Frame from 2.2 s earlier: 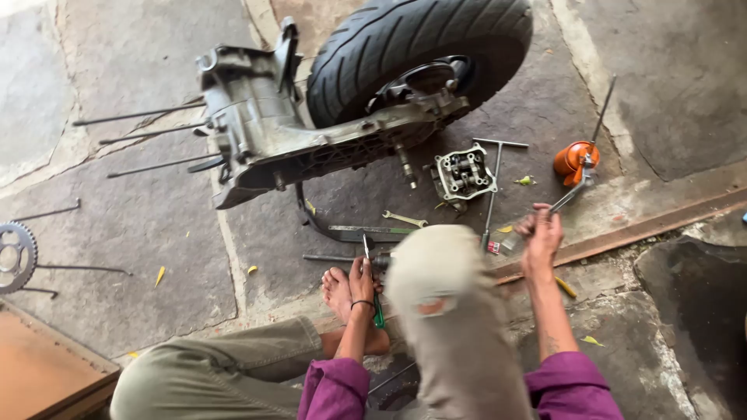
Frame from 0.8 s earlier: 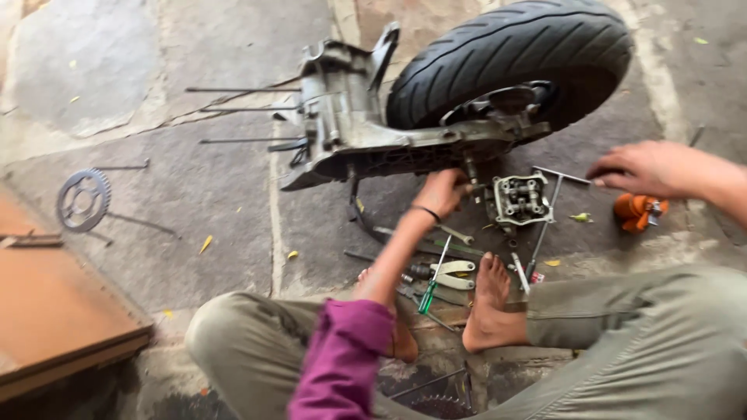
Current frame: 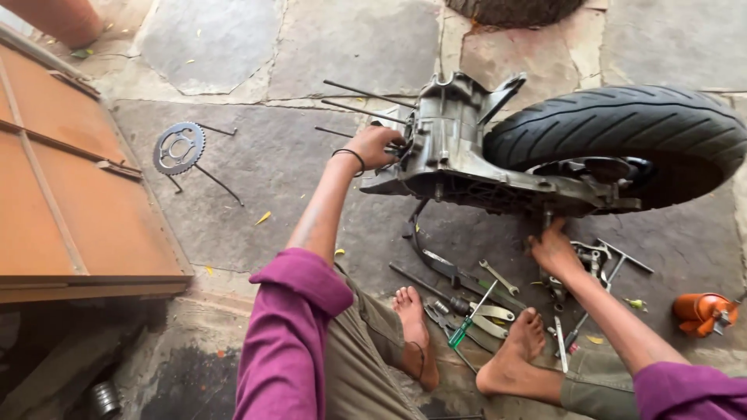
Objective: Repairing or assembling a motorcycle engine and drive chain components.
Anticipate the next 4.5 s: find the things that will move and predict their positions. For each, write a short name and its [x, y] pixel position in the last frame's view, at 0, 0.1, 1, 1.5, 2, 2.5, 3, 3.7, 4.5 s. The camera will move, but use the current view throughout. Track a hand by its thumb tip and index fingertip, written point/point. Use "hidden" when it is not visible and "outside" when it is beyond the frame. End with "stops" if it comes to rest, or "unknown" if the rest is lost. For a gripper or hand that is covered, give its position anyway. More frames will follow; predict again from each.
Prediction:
left hand: [395, 160]/[401, 144] [386, 154]/[396, 148] [384, 172]/[377, 157] [336, 101]/[336, 104] [333, 122]/[337, 116] [324, 130]/[331, 126] [330, 126]/[336, 122] [336, 130]/[340, 126] [337, 134]/[337, 127]
right hand: [530, 237]/[560, 222] [533, 238]/[567, 219] [542, 240]/[569, 228] [531, 226]/[552, 222] [546, 217]/[540, 215] [544, 209]/[539, 209] [543, 210]/[547, 223] [554, 214]/[557, 223] [474, 203]/[458, 206]

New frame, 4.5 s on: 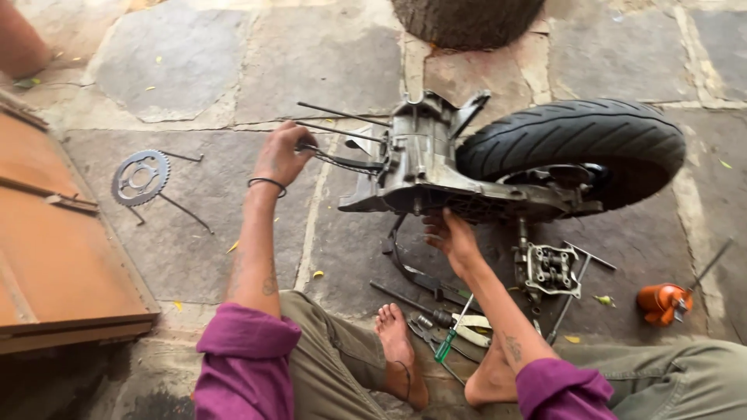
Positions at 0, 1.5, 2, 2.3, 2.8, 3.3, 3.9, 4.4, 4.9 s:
metal timing chain: [341, 162] [334, 164] [346, 134] [333, 130] [337, 144] stops
black chain guide: [356, 163] [356, 163] [356, 163] [353, 132] [360, 131] [353, 131] [327, 146] stops
left hand: [312, 150]/[312, 143] [305, 159]/[306, 156] [320, 121]/[314, 111] [316, 114]/[306, 101] [318, 131]/[321, 119] [314, 120]/[298, 112] [307, 117]/[293, 108] [311, 115]/[298, 108] [310, 120]/[299, 113]
right hand: [447, 211]/[432, 215] [420, 192]/[417, 195] [398, 165]/[395, 163] [364, 143]/[357, 127] [365, 150]/[363, 135] [363, 144]/[358, 128] [440, 218]/[434, 213] [423, 187]/[423, 185] [422, 179]/[424, 190]

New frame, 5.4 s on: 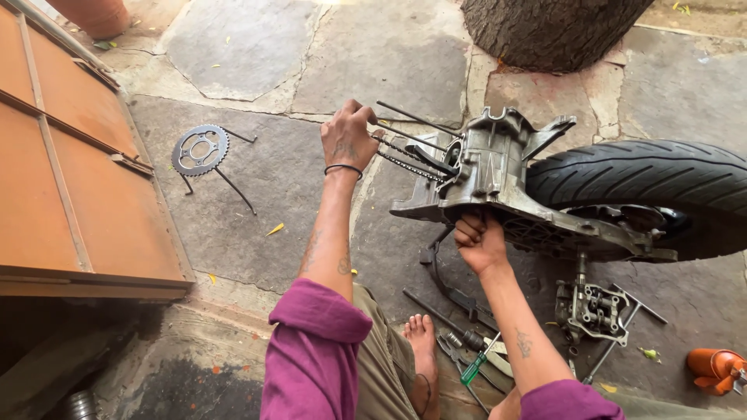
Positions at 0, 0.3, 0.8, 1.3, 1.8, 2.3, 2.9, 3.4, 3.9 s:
left hand: [382, 131]/[374, 122] [380, 132]/[371, 123] [381, 135]/[376, 132] [383, 141]/[380, 138] [380, 141]/[381, 139] [380, 142]/[380, 140] stops

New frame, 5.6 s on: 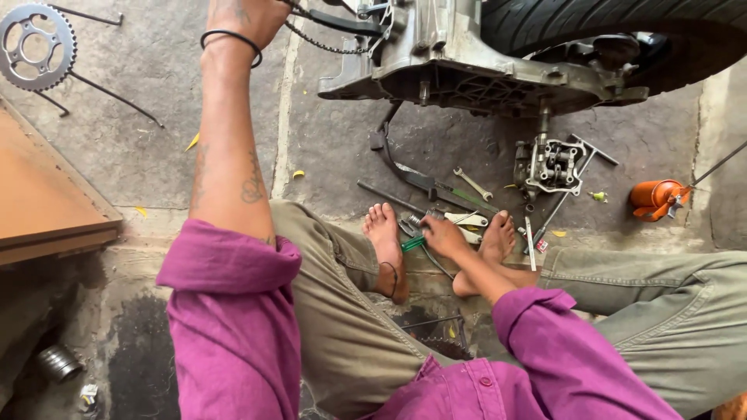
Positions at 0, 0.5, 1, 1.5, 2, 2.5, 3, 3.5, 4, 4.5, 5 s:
metal timing chain: hidden hidden hidden [333, 28] [294, 13] [274, 18] [300, 24] [315, 30] [316, 33] [313, 37] [309, 39]
T-handle socket wrench: [571, 184] [571, 184] [571, 184] [571, 184] [571, 184] [571, 184] [644, 192] [616, 161] [503, 33] [505, 56] [570, 34]
green-handled screwdriver: [418, 241] [426, 241] [445, 256] [440, 229] stops
right hand: [423, 232]/[424, 222] [424, 245]/[435, 232] [452, 233]/[454, 228] [442, 228]/[442, 219] outside [519, 215]/[528, 216] [604, 229]/[602, 232] unknown

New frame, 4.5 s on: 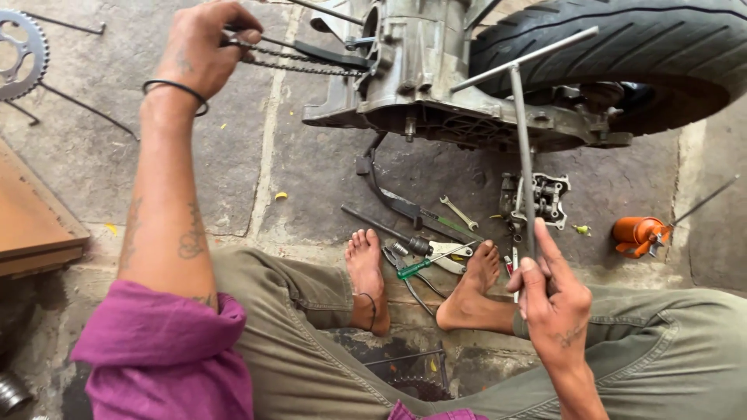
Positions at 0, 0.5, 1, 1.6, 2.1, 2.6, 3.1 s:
metal timing chain: [302, 63] [297, 65] [292, 68] [284, 66] [278, 71] [277, 67] [275, 60]
T-handle socket wrench: [525, 157] [601, 154] [576, 175] [635, 176] [639, 193] [643, 200] [663, 204]
left hand: [247, 34]/[255, 24] [250, 39]/[253, 29] [244, 39]/[245, 32] [230, 39]/[234, 33] [235, 35]/[235, 37] [228, 34]/[235, 37] [226, 22]/[237, 27]
right hand: [529, 265]/[540, 223] [572, 271]/[577, 228] [544, 281]/[570, 241] [556, 284]/[584, 247] [566, 284]/[595, 249] [568, 282]/[597, 247] [590, 277]/[623, 247]

